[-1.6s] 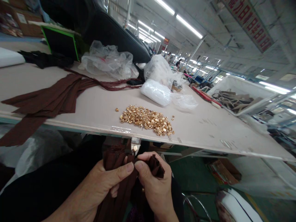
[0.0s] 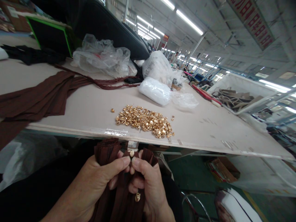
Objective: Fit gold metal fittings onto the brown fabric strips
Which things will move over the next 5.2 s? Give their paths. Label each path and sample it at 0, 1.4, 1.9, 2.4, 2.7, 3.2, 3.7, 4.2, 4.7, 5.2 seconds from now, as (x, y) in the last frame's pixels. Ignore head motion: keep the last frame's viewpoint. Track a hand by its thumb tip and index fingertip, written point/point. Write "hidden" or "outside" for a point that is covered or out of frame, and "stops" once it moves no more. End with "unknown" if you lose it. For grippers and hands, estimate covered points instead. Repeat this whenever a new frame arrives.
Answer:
bundle of brown fabric strips: (106, 173) (106, 173) (105, 174) (111, 169) (114, 170) (109, 171) (107, 171) (102, 176) (99, 181) (97, 179)
bundle of brown strips with gold fittings: (145, 173) (144, 173) (148, 167) (146, 151) (154, 163) (148, 145) (151, 152) (148, 177) (150, 182) (145, 186)
gold metal fitting: (132, 154) (132, 154) (131, 152) (143, 166) (153, 177) (149, 183) (145, 190) (140, 197) (137, 209) hidden
gold metal fitting: hidden hidden hidden hidden hidden hidden hidden (127, 162) (125, 170) (123, 163)
left hand: (132, 157)/(122, 169) (129, 155)/(120, 168) (131, 149)/(117, 171) (138, 148)/(127, 161) (139, 166)/(131, 174) (133, 162)/(124, 173) (130, 160)/(124, 172) (128, 166)/(129, 165) (126, 169)/(125, 177) (122, 163)/(115, 183)
right hand: (133, 159)/(133, 167) (133, 155)/(136, 163) (132, 149)/(137, 159) (133, 128)/(135, 133) (136, 145)/(146, 154) (143, 130)/(145, 132) (152, 139)/(148, 141) (130, 157)/(129, 161) (127, 168)/(127, 174) (126, 168)/(121, 165)

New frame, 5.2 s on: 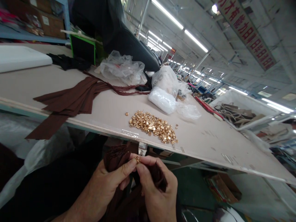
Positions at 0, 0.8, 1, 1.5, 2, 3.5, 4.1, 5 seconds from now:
bundle of brown fabric strips: (116, 170) (116, 168) (118, 167) (120, 168) (121, 169) (123, 175) (120, 173) (120, 168)
bundle of brown strips with gold fittings: (155, 180) (161, 158) (166, 156) (158, 176) (152, 179) (159, 182) (156, 191) (156, 175)
gold metal fitting: hidden hidden hidden hidden hidden (154, 202) (153, 198) (151, 194)
gold metal fitting: (137, 159) (136, 159) (138, 161) (139, 165) (140, 158) (142, 153) stops
left hand: (137, 159)/(128, 176) (140, 158)/(138, 162) (139, 161)/(138, 161) (142, 162)/(138, 168) (144, 161)/(136, 167) (145, 177)/(137, 182) (141, 163)/(134, 171) (141, 157)/(133, 170)
right hand: (139, 163)/(135, 161) (155, 143)/(153, 139) (157, 142)/(156, 137) (140, 166)/(139, 166) (145, 166)/(139, 158) (139, 172)/(142, 176) (141, 177)/(138, 180) (147, 160)/(144, 169)

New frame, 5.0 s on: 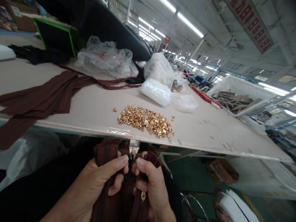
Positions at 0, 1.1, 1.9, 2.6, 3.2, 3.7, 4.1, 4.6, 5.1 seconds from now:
bundle of brown fabric strips: (106, 171) (111, 165) (113, 163) (113, 161) (113, 169) (109, 171) (115, 170) (117, 174) (112, 176)
bundle of brown strips with gold fittings: (149, 174) (147, 169) (147, 146) (147, 142) (151, 173) (146, 178) (151, 171) (143, 180) (153, 178)
gold metal fitting: (143, 196) (141, 188) hidden hidden hidden hidden hidden hidden hidden
gold metal fitting: (134, 152) (134, 152) hidden hidden hidden hidden hidden hidden (143, 196)
gold metal fitting: hidden hidden hidden hidden hidden (131, 158) (133, 152) stops
left hand: (131, 157)/(124, 172) (136, 153)/(126, 163) (139, 145)/(129, 159) (136, 156)/(126, 171) (133, 158)/(130, 173) (134, 158)/(130, 165) (137, 171)/(130, 168) (137, 182)/(135, 172) (132, 166)/(130, 174)
right hand: (138, 160)/(137, 169) (136, 153)/(136, 161) (141, 125)/(143, 134) (142, 130)/(142, 133) (129, 167)/(128, 169) (135, 164)/(126, 156) (133, 158)/(130, 156) (118, 176)/(125, 172) (132, 171)/(133, 168)

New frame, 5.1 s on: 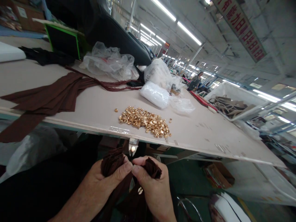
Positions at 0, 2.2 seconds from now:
bundle of brown strips with gold fittings: (150, 174) (147, 163)
gold metal fitting: (140, 191) (138, 178)
right hand: (131, 167)/(132, 164) (136, 146)/(138, 158)

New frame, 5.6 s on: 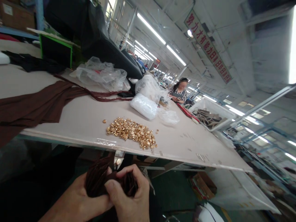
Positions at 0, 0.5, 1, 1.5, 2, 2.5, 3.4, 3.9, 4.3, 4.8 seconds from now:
bundle of brown fabric strips: (98, 182) (95, 180) (93, 179) (90, 177) (92, 175) (95, 174) (94, 174) (90, 175) (93, 174) (94, 174)
bundle of brown strips with gold fittings: (129, 185) (131, 186) (133, 188) (131, 180) (129, 177) (130, 176) (130, 176) (130, 178) (131, 176) (129, 172)
gold metal fitting: hidden hidden hidden (117, 205) (116, 200) (114, 198) (121, 196) (118, 200) (118, 194) hidden

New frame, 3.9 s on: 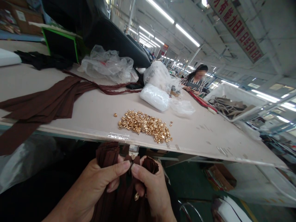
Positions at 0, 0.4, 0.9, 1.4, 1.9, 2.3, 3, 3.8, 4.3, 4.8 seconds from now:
bundle of brown fabric strips: (107, 170) (110, 168) (111, 169) (114, 168) (115, 168) (113, 167) (112, 173) (111, 175) (113, 183) (113, 182)
bundle of brown strips with gold fittings: (148, 174) (148, 172) (146, 168) (149, 152) (152, 157) (142, 149) (148, 176) (145, 177) (148, 184) (147, 185)
gold metal fitting: hidden hidden hidden hidden hidden hidden (131, 165) (131, 162) (134, 157) (134, 157)
left hand: (131, 161)/(120, 173) (133, 158)/(124, 166) (133, 153)/(125, 168) (137, 149)/(124, 167) (139, 165)/(127, 179) (134, 161)/(125, 175) (133, 164)/(125, 179) (134, 163)/(124, 177) (121, 161)/(126, 181) (126, 167)/(129, 165)
right hand: (132, 166)/(139, 176) (132, 163)/(140, 171) (134, 151)/(138, 162) (138, 131)/(139, 137) (141, 139)/(145, 144) (140, 135)/(140, 133) (133, 164)/(129, 163) (133, 163)/(127, 159) (122, 177)/(128, 174) (129, 174)/(130, 178)

